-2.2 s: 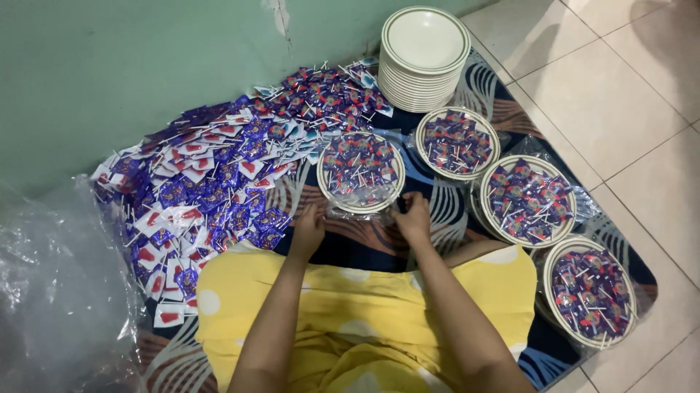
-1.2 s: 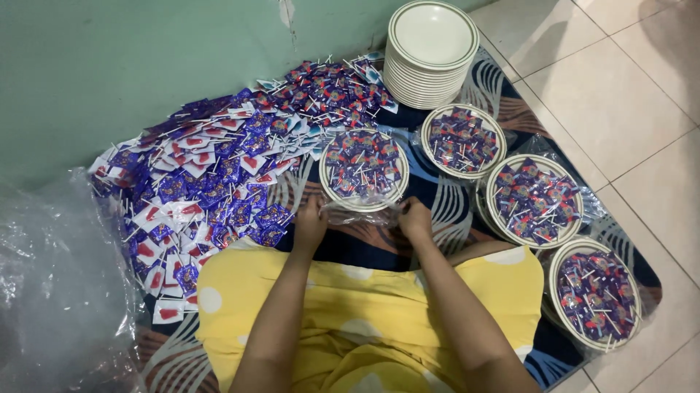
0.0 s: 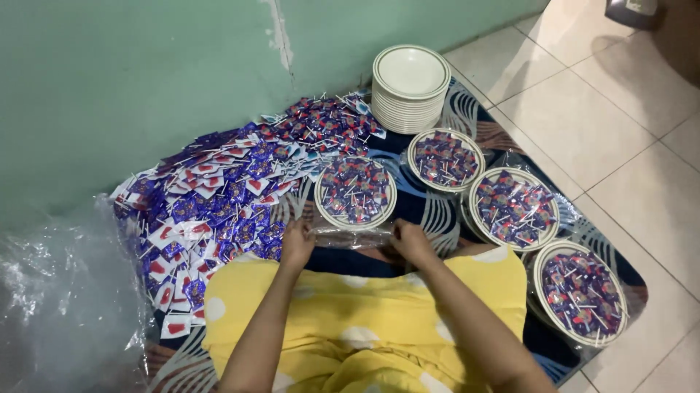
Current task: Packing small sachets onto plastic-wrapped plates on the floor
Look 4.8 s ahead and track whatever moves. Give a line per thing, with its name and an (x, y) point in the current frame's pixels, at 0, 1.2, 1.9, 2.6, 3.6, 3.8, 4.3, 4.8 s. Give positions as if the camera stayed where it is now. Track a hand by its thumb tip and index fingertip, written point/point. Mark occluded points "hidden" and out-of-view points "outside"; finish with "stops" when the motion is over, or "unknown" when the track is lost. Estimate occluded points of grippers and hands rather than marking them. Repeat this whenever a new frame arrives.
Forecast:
plastic-wrapped plate of sachets: (355, 192) (356, 190) (358, 190) (358, 187) (323, 172) (303, 176) (285, 176) (286, 177)
left hand: (315, 237)/(310, 231) (316, 249)/(312, 244) (333, 258)/(331, 249) (318, 230)/(325, 248) (289, 197)/(287, 196) (272, 205)/(269, 205) (273, 214)/(265, 213) (277, 214)/(267, 214)
right hand: (392, 240)/(394, 234) (393, 232)/(394, 225) (415, 216)/(414, 213) (423, 232)/(422, 229) (417, 219)/(416, 212) (410, 218)/(410, 213) (368, 230)/(368, 223) (358, 250)/(359, 245)

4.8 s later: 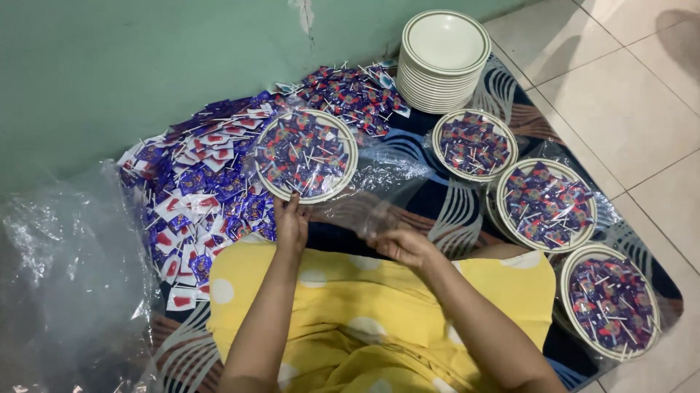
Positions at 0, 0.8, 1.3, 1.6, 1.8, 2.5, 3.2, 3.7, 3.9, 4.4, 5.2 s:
plastic-wrapped plate of sachets: (306, 155) (312, 156) (341, 159) (374, 180) (378, 180) (406, 149) (440, 134) (459, 137) (461, 138) (468, 144) (468, 144)
left hand: (295, 193)/(285, 192) (292, 194)/(285, 192) (305, 190)/(298, 178) (329, 195)/(327, 181) (335, 190)/(336, 178) (345, 196)/(345, 189) (398, 134)/(393, 109) (428, 119)/(422, 109) (428, 120)/(423, 113) (403, 78)/(402, 85) (422, 59)/(416, 64)
right hand: (377, 238)/(379, 233) (456, 164)/(461, 148) (428, 163)/(416, 174) (436, 152)/(413, 164) (423, 159)/(416, 163) (464, 153)/(452, 153) (486, 138)/(489, 123) (493, 145)/(494, 141) (491, 146)/(492, 142) (489, 134)/(497, 123) (480, 137)/(485, 128)

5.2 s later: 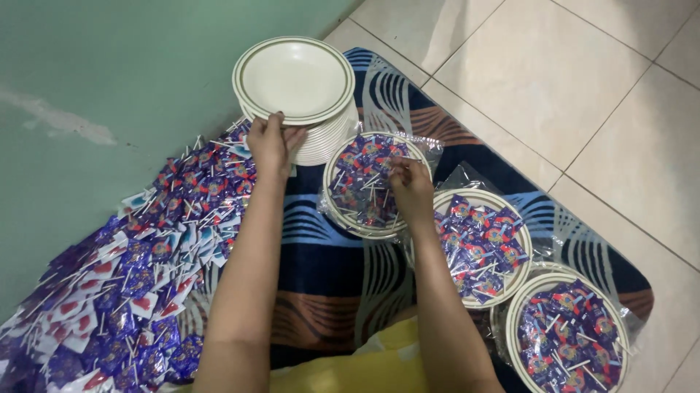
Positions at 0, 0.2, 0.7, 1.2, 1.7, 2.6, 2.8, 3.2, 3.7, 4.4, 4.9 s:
cream plate with green rim: (293, 80) (291, 86) (272, 268) (253, 279) (267, 277) (267, 277) (267, 277) (267, 277) (267, 277) (267, 277) (311, 274)
clear plastic bag: hidden hidden hidden hidden outside outside outside outside (215, 283) (243, 251) (227, 261)
left hand: (278, 114)/(276, 119) (269, 128)/(265, 130) (234, 299)/(220, 288) (225, 314)/(209, 302) (200, 317)/(176, 308) outside outside outside (170, 361)/(166, 342) (259, 318)/(255, 312) (234, 302)/(229, 300)
right hand: (389, 177)/(392, 164) (388, 172)/(386, 163) (320, 256)/(315, 241) (300, 282)/(300, 253) (299, 284)/(293, 275) outside outside outside/(96, 371) (298, 281)/(301, 248) (331, 279)/(337, 268) (348, 251)/(357, 241)

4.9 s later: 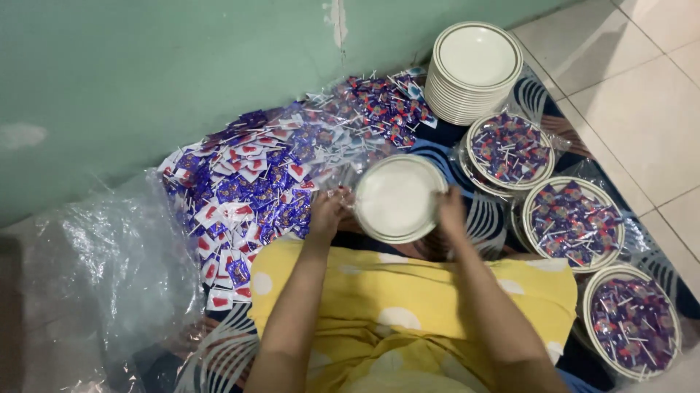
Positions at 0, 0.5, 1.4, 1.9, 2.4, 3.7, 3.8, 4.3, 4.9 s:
cream plate with green rim: (400, 199) (419, 216) (402, 192) (407, 190) (425, 180) (418, 176) (418, 176) (412, 177) (414, 181)
clear plastic bag: (345, 158) (348, 154) (366, 156) (376, 153) (422, 198) (417, 194) (418, 194) (410, 188) (412, 190)
left hand: (345, 188)/(337, 187) (341, 189)/(335, 189) (377, 213)/(370, 207) (384, 233)/(384, 224) (404, 267)/(403, 265) (378, 224)/(385, 220) (381, 234)/(383, 233) (367, 191)/(377, 194) (373, 189)/(383, 188)
right hand: (437, 192)/(444, 189) (460, 194)/(458, 190) (425, 219)/(438, 209) (428, 220)/(448, 204) (432, 216)/(458, 206) (456, 215)/(453, 207) (456, 208)/(453, 200) (435, 200)/(438, 216) (437, 201)/(449, 180)

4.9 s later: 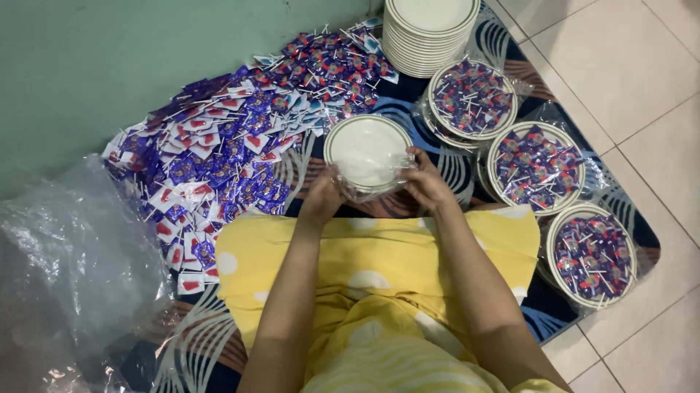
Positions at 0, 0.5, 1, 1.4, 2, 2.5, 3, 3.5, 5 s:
cream plate with green rim: (369, 153) (366, 151) (368, 147) (355, 154) (352, 149) (361, 171) (352, 170) (355, 164) (361, 161)
clear plastic bag: (370, 162) (369, 160) (369, 156) (358, 161) (354, 158) (363, 180) (353, 173) (355, 166) (361, 164)
left hand: (329, 165)/(340, 163) (329, 180)/(323, 168) (335, 187)/(334, 185) (326, 158)/(321, 169) (316, 184)/(312, 169) (318, 174)/(321, 176) (326, 196)/(319, 185) (333, 198)/(340, 169) (285, 134)/(283, 125)
right hand: (395, 171)/(407, 148) (424, 165)/(426, 157) (406, 154)/(404, 160) (399, 160)/(402, 161) (404, 157)/(407, 152) (406, 172)/(414, 180) (377, 199)/(384, 192) (382, 203)/(376, 166) (385, 119)/(382, 103)

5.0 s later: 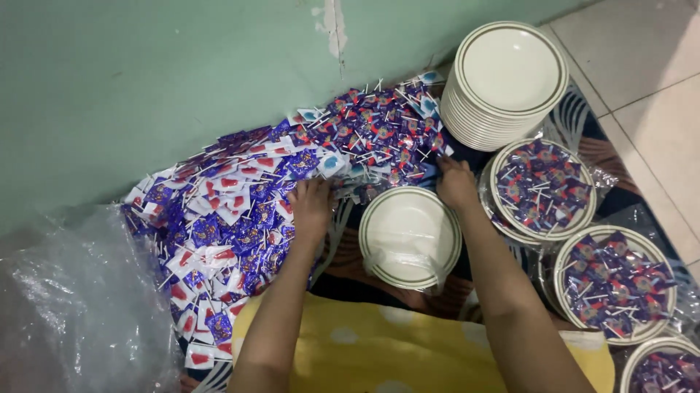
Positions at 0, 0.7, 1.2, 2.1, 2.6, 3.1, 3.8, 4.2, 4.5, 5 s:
purple and red lollipop sachet: hidden (450, 215) (457, 248) (451, 245) (446, 251) (417, 277) (425, 255) (421, 237) (403, 218) (406, 220)
left hand: (332, 196)/(331, 186) (365, 267)/(365, 242) (400, 270)/(403, 253) (424, 260)/(413, 255) (406, 261)/(403, 261) (422, 287)/(418, 267) (413, 290)/(406, 258) (408, 292)/(397, 289) (346, 231)/(345, 225) (329, 173)/(320, 164)
right hand: (438, 181)/(436, 161) (455, 228)/(461, 212) (469, 260)/(471, 244) (461, 256)/(460, 240) (454, 262)/(456, 244) (437, 284)/(427, 271) (424, 283)/(428, 252) (409, 277)/(409, 259) (401, 266)/(410, 264) (399, 275)/(396, 262)

